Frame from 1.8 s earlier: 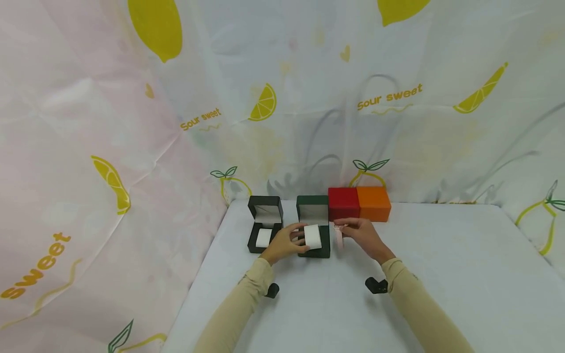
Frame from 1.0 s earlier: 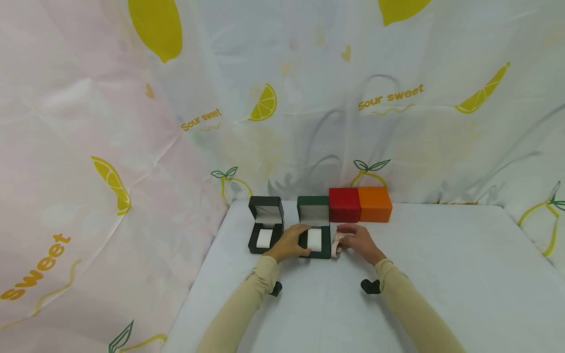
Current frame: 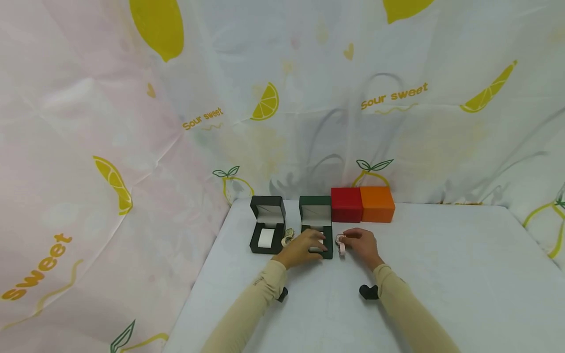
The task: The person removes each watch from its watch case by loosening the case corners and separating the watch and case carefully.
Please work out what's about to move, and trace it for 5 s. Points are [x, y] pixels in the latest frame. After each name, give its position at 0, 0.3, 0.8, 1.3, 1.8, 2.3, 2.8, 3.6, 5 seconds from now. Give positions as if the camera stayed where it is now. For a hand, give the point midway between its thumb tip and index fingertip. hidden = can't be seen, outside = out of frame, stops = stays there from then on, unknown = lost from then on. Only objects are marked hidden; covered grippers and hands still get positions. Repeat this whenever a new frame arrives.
red watch case: [346, 205] [346, 205] [346, 205] [346, 205] [346, 205] [345, 205] [344, 205] [345, 206] [367, 223]
right hand: [337, 236] [339, 238] [340, 237] [334, 212] [327, 210] [339, 203] [342, 206] [343, 205] [368, 225]

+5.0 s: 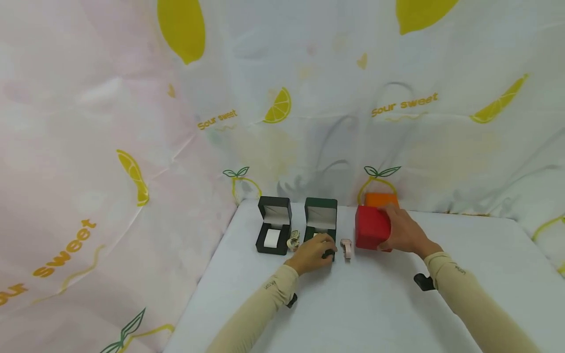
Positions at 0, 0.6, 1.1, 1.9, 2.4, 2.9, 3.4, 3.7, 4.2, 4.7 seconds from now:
red watch case: [373, 227] [380, 250] [381, 250] [382, 250] [382, 250] [382, 248] [381, 244] stops
left hand: [330, 255] [357, 252] [368, 249] [367, 251] [365, 250] [362, 249] [361, 249] [362, 250] [365, 247] [373, 253]
right hand: [374, 229] [380, 251] [381, 252] [382, 249] [383, 246] [382, 237] [387, 221] [388, 221] [390, 223] [392, 241]

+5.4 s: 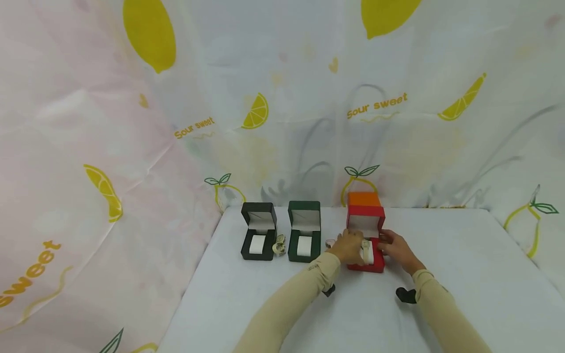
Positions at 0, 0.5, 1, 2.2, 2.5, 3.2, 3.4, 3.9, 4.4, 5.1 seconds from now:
cream watch: [366, 252] [367, 249] [371, 241] [373, 243] stops
left hand: [361, 253] [361, 252] [362, 245] [363, 240] [362, 243] [359, 245] [358, 245] [359, 248] [361, 246] [358, 243]
right hand: [375, 239] [375, 240] [375, 240] [361, 244] [360, 245] [366, 243] [370, 237] [371, 242] [377, 238] [360, 246]

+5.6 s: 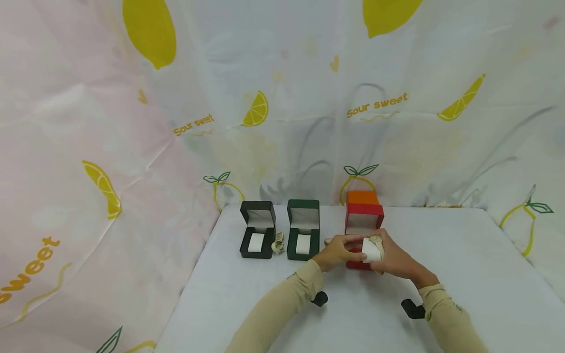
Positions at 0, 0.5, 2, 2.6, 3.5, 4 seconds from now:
cream watch: [379, 247] [383, 247] [392, 254] stops
right hand: [367, 253] [370, 246] [389, 242] [390, 247] stops

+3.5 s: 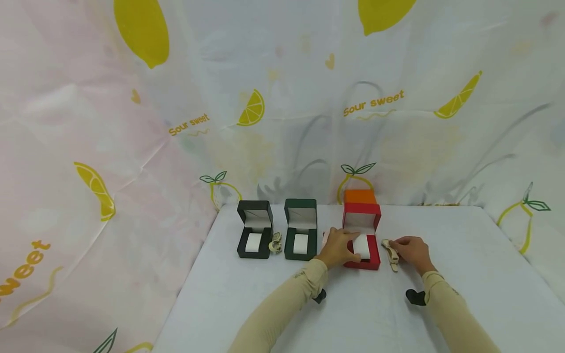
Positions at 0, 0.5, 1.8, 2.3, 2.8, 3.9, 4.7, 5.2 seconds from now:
left hand: [358, 246] [359, 247] [341, 230] [328, 233] [328, 239] [331, 236] [330, 243] [324, 239]
right hand: [390, 246] [389, 246] [383, 222] [384, 224] [386, 225] [378, 216] [379, 214] [377, 210]

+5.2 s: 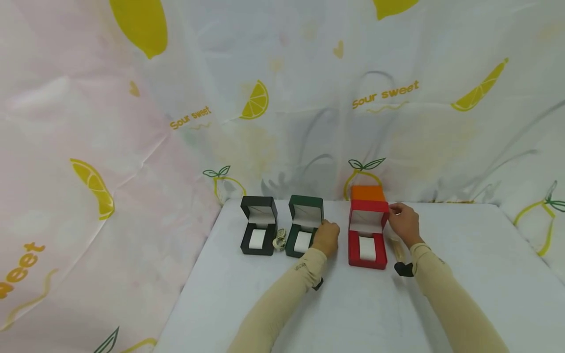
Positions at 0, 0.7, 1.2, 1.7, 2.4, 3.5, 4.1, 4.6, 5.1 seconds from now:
pink watch: hidden hidden [342, 250] [344, 248] [340, 250] [335, 240] [334, 242] stops
left hand: [330, 238] [333, 230] [339, 234] [339, 261] [337, 244] [335, 250] [336, 245] [338, 262] [369, 267]
right hand: [386, 208] [387, 211] [388, 212] [390, 214] [390, 215] [390, 216] [387, 204] [379, 194] [374, 193]

